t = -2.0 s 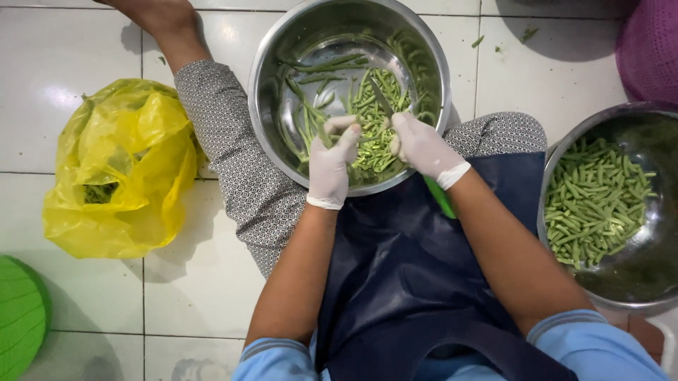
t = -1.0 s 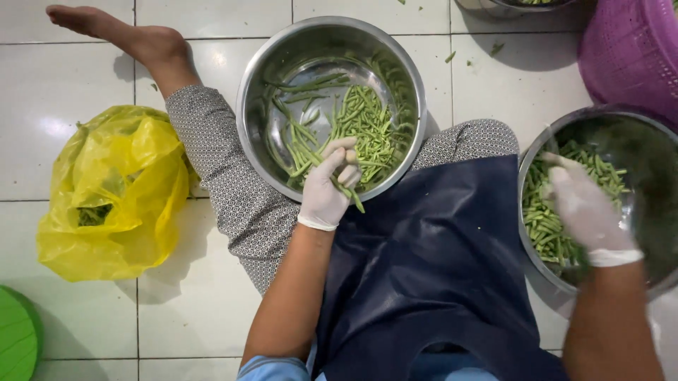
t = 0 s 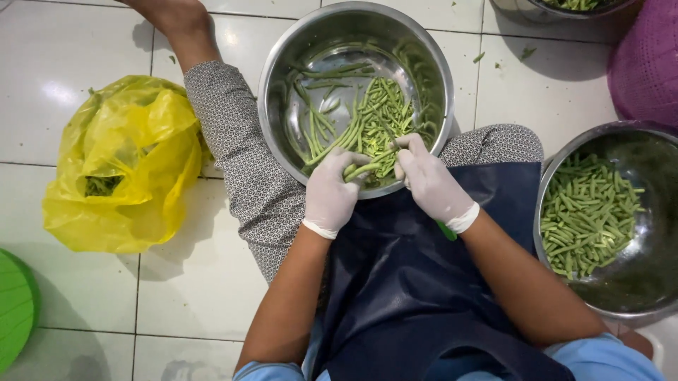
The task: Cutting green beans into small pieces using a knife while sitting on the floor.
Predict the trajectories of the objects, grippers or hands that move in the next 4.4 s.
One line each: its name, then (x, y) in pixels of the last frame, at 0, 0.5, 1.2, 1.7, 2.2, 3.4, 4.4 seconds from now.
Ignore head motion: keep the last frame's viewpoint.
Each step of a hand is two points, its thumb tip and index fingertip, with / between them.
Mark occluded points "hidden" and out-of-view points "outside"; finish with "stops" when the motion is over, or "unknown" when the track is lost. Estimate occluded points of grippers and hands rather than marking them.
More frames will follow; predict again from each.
green-handled knife: (424, 193) (414, 174) (484, 192) (618, 271) (620, 258) (624, 258) (619, 268)
small bunch of green beans: (360, 170) (341, 184) (415, 182) (564, 222) (552, 235) (548, 209) (552, 208)
left hand: (371, 177)/(371, 165) (361, 160)/(363, 156) (452, 179)/(444, 177) (574, 249)/(579, 245) (561, 253)/(572, 250) (557, 229)/(560, 226) (567, 225)/(566, 219)
right hand: (399, 148)/(394, 165) (400, 124)/(388, 115) (462, 185)/(460, 165) (635, 241)/(621, 227) (596, 235)/(601, 231) (620, 238)/(622, 215) (638, 233)/(616, 208)

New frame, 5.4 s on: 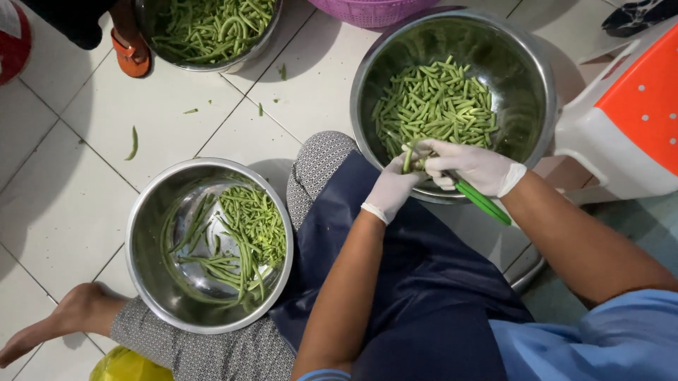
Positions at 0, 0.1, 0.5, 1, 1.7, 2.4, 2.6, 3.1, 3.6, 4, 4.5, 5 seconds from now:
green-handled knife: (453, 178) (458, 176) (458, 174) (455, 175) (450, 188) (433, 183) (406, 195) (312, 251) (261, 287) (252, 291) (242, 299) (240, 305)
handful of green beans: hidden hidden hidden hidden hidden hidden hidden (244, 270) (229, 323) (236, 326) (228, 319) (223, 319)
left hand: (429, 176)/(422, 157) (420, 164)/(421, 159) (413, 181)/(412, 179) (415, 184)/(416, 182) (417, 176)/(416, 176) (297, 211)/(302, 206) (238, 258)/(241, 260) (259, 280)/(252, 276) (225, 335)/(230, 314) (236, 335)/(235, 317) (234, 327)/(229, 322) (236, 328)/(229, 328)
right hand: (430, 164)/(411, 145) (435, 151)/(418, 137) (435, 151)/(421, 130) (434, 141)/(427, 132) (425, 158)/(422, 158) (422, 150)/(397, 154) (388, 162)/(367, 167) (282, 228)/(266, 233) (222, 283)/(216, 277) (222, 294)/(230, 294) (216, 303)/(230, 302) (215, 317)/(219, 311)

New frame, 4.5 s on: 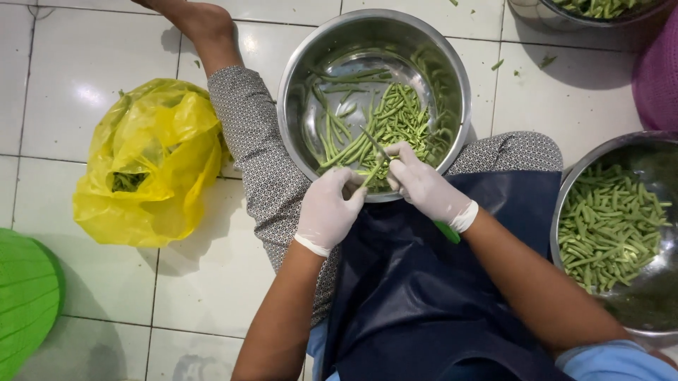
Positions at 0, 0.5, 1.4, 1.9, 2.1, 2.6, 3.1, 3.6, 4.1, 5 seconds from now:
green-handled knife: (410, 184) (412, 189) (414, 190) (434, 171) (441, 173) (443, 179) (422, 163) (430, 164) (427, 180) (446, 162)
handful of green beans: (366, 182) (361, 177) (356, 140) (332, 113) (341, 122) (344, 131) (359, 147) (358, 139) (356, 117) (362, 142)
left hand: (365, 193)/(362, 185) (362, 195)/(357, 189) (358, 138)/(353, 131) (341, 126)/(345, 112) (358, 138)/(353, 135) (355, 147)/(350, 142) (380, 162)/(379, 153) (380, 143)/(378, 137) (359, 114)/(364, 110) (378, 141)/(366, 136)
right hand: (389, 163)/(391, 175) (384, 174)/(380, 171) (404, 145)/(389, 186) (432, 120)/(401, 133) (443, 123)/(414, 127) (448, 129)/(413, 131) (396, 151)/(382, 137) (425, 107)/(401, 150) (422, 131)/(395, 157) (454, 111)/(416, 128)

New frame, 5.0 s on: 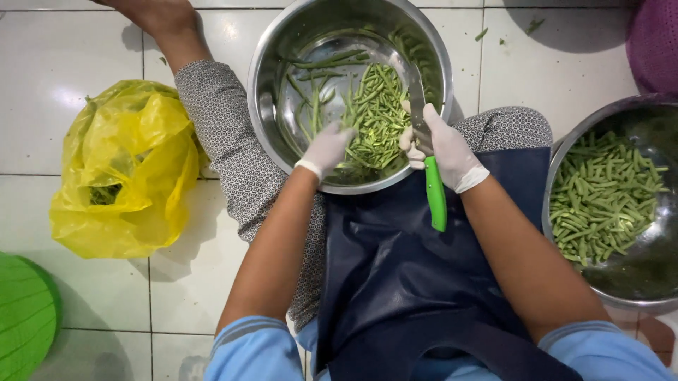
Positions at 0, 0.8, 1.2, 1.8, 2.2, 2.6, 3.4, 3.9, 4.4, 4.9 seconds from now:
green-handled knife: (427, 150) (414, 143) (410, 146) (406, 151) (418, 150) (394, 170) (393, 166) (398, 135) (389, 149) (418, 158)
handful of green beans: (343, 132) (346, 142) (344, 150) (349, 144) (325, 129) (331, 125) (340, 155) (340, 172) (342, 177) (349, 177)
left hand: (358, 131)/(347, 126) (368, 155)/(365, 158) (371, 165)/(363, 161) (380, 160)/(374, 154) (349, 126)/(345, 122) (358, 125)/(353, 122) (355, 143)/(355, 133) (344, 158)/(350, 146) (360, 169)/(362, 164) (363, 158)/(366, 152)
right hand: (431, 96)/(395, 116) (396, 148)/(382, 105) (381, 149)/(375, 121) (405, 99)/(380, 127) (413, 96)/(390, 140) (386, 114)/(369, 163) (376, 126)/(374, 145) (378, 127)/(371, 120) (363, 145)/(366, 138) (397, 94)/(382, 143)

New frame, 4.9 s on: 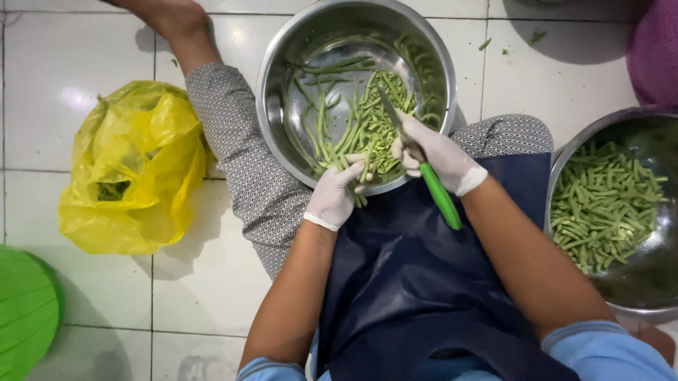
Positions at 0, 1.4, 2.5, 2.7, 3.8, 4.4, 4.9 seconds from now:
green-handled knife: (421, 161) (630, 260) (616, 248) (609, 244) (614, 249) (634, 253) (614, 244)
handful of green beans: (353, 180) (573, 197) (573, 194) (565, 191) (570, 186) (589, 200) (577, 204)
left hand: (366, 162)/(370, 156) (584, 206)/(590, 200) (574, 212)/(572, 208) (570, 218)/(569, 214) (575, 206)/(574, 198) (568, 209)/(563, 209) (564, 209)/(561, 210)
right hand: (400, 98)/(385, 147) (638, 227)/(638, 192) (624, 221)/(631, 195) (630, 212)/(628, 200) (638, 215)/(632, 200) (655, 214)/(655, 192) (626, 212)/(633, 198)

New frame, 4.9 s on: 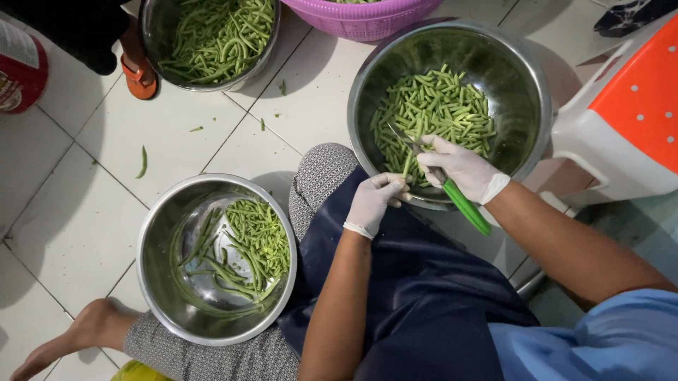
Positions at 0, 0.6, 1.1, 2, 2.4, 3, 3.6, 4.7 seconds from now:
green-handled knife: (442, 180) (438, 192) (447, 180) (351, 256) (298, 287) (285, 294) (242, 298) (239, 327)
green bean pod: hidden hidden hidden hidden hidden (238, 287) (227, 321) (196, 338)
left hand: (403, 182)/(406, 181) (402, 173)/(404, 172) (401, 174)/(396, 161) (256, 285)/(258, 276) (251, 283)/(255, 282) (248, 281)/(243, 278) (237, 316)/(230, 319) (196, 328)/(191, 338)
right hand: (420, 158)/(417, 142) (417, 176)/(408, 158) (434, 147)/(421, 144) (328, 233)/(309, 240) (265, 279)/(257, 275) (252, 282)/(245, 280) (230, 309)/(210, 295) (192, 308)/(222, 340)

